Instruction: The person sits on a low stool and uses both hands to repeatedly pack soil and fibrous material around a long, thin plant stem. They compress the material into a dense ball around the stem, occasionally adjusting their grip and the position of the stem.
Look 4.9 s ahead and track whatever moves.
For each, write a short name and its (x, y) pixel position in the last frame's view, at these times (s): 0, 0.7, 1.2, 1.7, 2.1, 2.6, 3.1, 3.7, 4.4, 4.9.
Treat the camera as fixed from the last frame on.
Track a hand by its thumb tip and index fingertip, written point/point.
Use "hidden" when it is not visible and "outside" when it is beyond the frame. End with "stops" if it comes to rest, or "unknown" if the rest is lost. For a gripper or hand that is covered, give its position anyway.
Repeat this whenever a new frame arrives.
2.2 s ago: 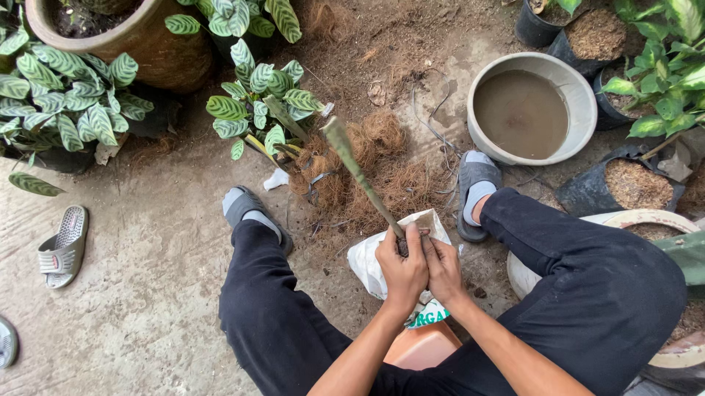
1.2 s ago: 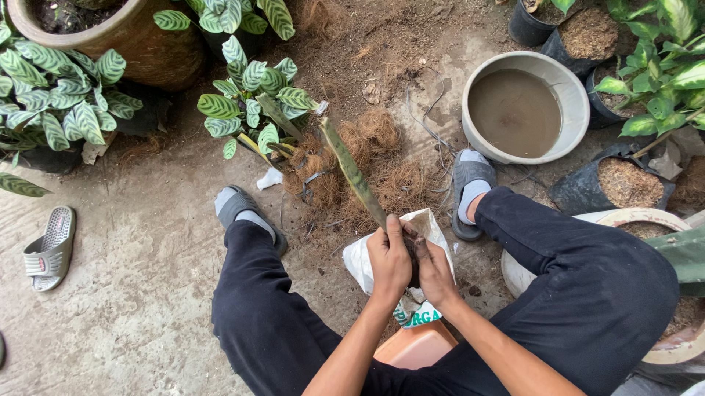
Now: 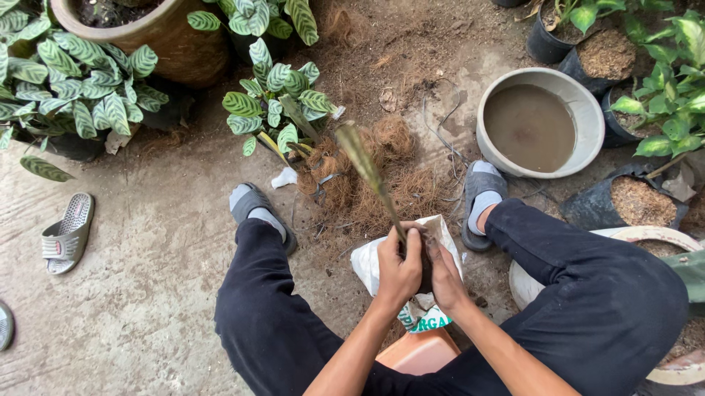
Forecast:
long green plant cutting with soil ball: (397, 223) (391, 217) (385, 216) (401, 216) (394, 214) (396, 215) (398, 209) (390, 207) (382, 212) (397, 219)
left hand: (415, 230)/(421, 230) (406, 221)/(415, 238) (392, 224)/(413, 239) (408, 223)/(422, 238) (396, 224)/(418, 239) (395, 220)/(416, 240) (398, 218)/(419, 233) (389, 214)/(414, 229) (389, 219)/(410, 237) (415, 228)/(421, 227)
right hand: (436, 244)/(413, 243) (429, 241)/(409, 239) (422, 247)/(406, 239) (431, 241)/(405, 248) (427, 241)/(406, 241) (419, 244)/(397, 260) (436, 231)/(412, 228) (434, 233)/(412, 232) (422, 246)/(407, 241) (431, 243)/(411, 234)

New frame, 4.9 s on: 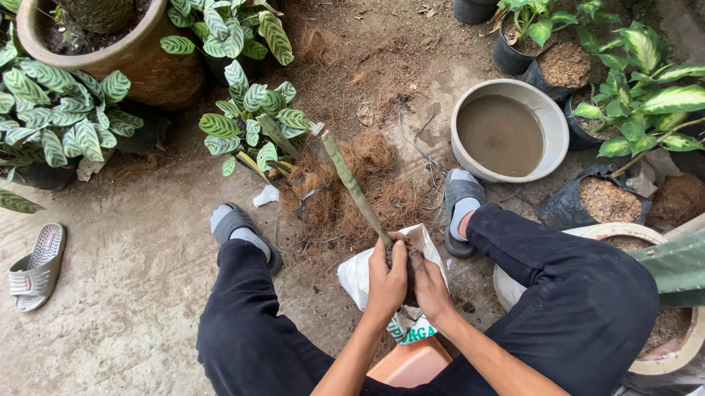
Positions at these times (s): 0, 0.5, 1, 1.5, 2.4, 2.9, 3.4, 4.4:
long green plant cutting with soil ball: (383, 234) (382, 241) (376, 241) (390, 238) (379, 237) (372, 230) (346, 237) (332, 238)
left hand: (400, 242)/(406, 241) (397, 238)/(409, 251) (401, 237)/(395, 235) (412, 240)/(422, 249) (403, 238)/(412, 244) (391, 228)/(405, 239) (358, 239)/(389, 238) (338, 233)/(368, 240)
right hand: (417, 256)/(398, 248) (416, 251)/(388, 253) (409, 256)/(390, 260) (425, 253)/(396, 262) (413, 256)/(386, 259) (417, 248)/(395, 236) (383, 257)/(384, 250) (375, 255)/(383, 241)

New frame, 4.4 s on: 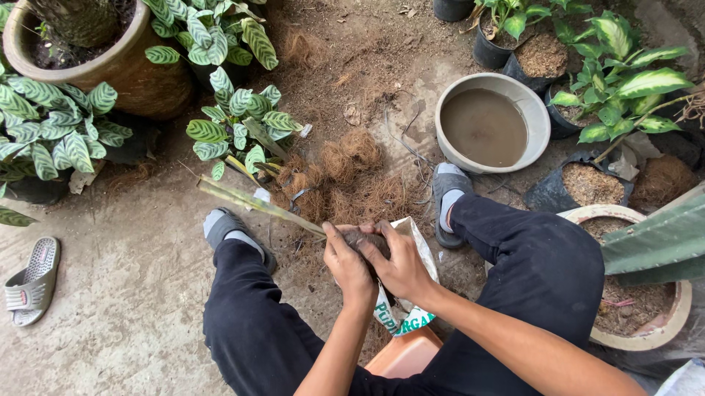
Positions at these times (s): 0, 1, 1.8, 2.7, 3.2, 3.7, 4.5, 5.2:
long green plant cutting with soil ball: (319, 231) (327, 221) (324, 224) (319, 228) (327, 219) (324, 222) (344, 222) (358, 218)
left hand: (325, 226)/(355, 231) (323, 228)/(359, 227) (332, 221)/(358, 238) (323, 218)/(351, 241) (335, 216)/(363, 221) (330, 221)/(361, 232) (355, 220)/(374, 234) (372, 216)/(382, 225)
right hand: (361, 243)/(369, 231) (361, 241)/(364, 236) (363, 249)/(361, 248) (366, 253)/(362, 242) (373, 236)/(369, 226) (368, 241)/(370, 232) (385, 230)/(371, 241) (397, 230)/(370, 231)

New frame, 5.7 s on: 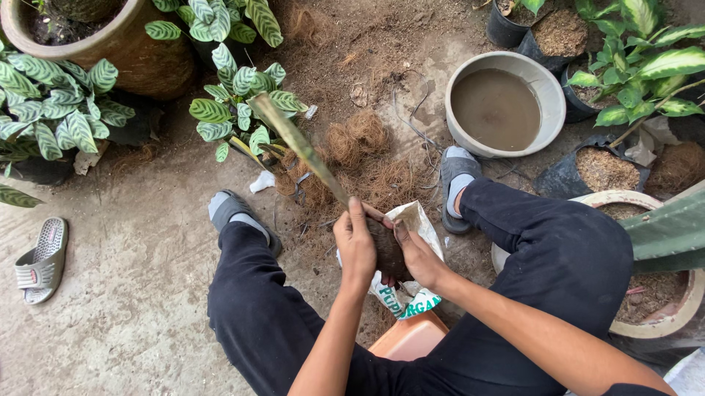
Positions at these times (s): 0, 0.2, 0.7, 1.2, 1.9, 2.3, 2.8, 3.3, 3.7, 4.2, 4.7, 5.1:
long green plant cutting with soil ball: (345, 200) (319, 202) (312, 203) (330, 204) (331, 206) (333, 205) (333, 204) (335, 204) (336, 205) (337, 204) (336, 207) (354, 198)
left hand: (353, 200)/(379, 219) (322, 198)/(354, 212) (317, 200)/(347, 215) (338, 199)/(364, 216) (339, 202)/(365, 216) (342, 201)/(367, 217) (342, 202)/(367, 217) (343, 201)/(368, 218) (345, 202)/(369, 218) (346, 202)/(370, 219) (345, 203)/(371, 220) (360, 205)/(386, 210)
right hand: (406, 226)/(376, 238) (391, 228)/(379, 248) (397, 224)/(383, 226) (403, 227)/(390, 221) (406, 235)/(395, 229) (399, 234)/(394, 233) (404, 235)/(397, 240) (414, 237)/(410, 243) (414, 236)/(405, 238) (408, 236)/(403, 239) (397, 235)/(377, 250) (401, 226)/(379, 221)

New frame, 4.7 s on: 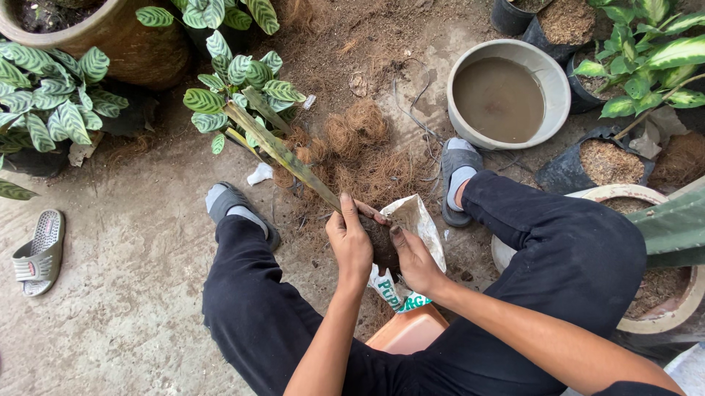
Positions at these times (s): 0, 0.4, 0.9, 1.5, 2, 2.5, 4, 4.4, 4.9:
long green plant cutting with soil ball: (335, 201) (353, 192) (348, 193) (331, 188) (345, 187) (361, 184) (394, 185) stops
left hand: (343, 197)/(370, 214) (359, 199)/(385, 204) (351, 202)/(379, 214) (322, 189)/(362, 199) (365, 194)/(373, 185) (369, 196)/(376, 180) (409, 218)/(406, 197) (411, 217)/(408, 196) (409, 213)/(402, 193)
right hand: (397, 229)/(376, 244) (401, 220)/(379, 215) (400, 223)/(382, 214) (386, 233)/(375, 232) (389, 234)/(376, 230) (400, 225)/(385, 220) (382, 229)/(371, 221) (380, 227)/(370, 221) (378, 224)/(368, 218)

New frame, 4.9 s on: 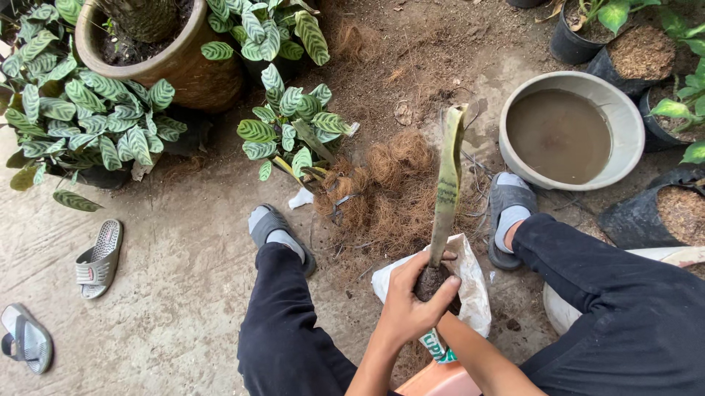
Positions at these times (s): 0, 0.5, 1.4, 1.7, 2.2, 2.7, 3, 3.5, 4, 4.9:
long green plant cutting with soil ball: (438, 244) (437, 245) (431, 242) (425, 242) (428, 245) (428, 247) (429, 249) (428, 252) (414, 255) (428, 264)
left hand: (457, 281)/(449, 255) (457, 283)/(451, 260) (451, 275)/(444, 259) (445, 274)/(439, 255) (446, 277)/(440, 257) (446, 278)/(441, 258) (447, 280)/(443, 259) (446, 283)/(438, 262) (433, 281)/(431, 266) (442, 282)/(442, 272)
right hand: (415, 267)/(405, 258) (415, 269)/(405, 261) (416, 280)/(407, 273) (417, 281)/(408, 273) (448, 266)/(436, 252) (444, 277)/(438, 263) (448, 278)/(442, 260) (398, 280)/(393, 275) (414, 292)/(415, 286) (456, 300)/(457, 285)

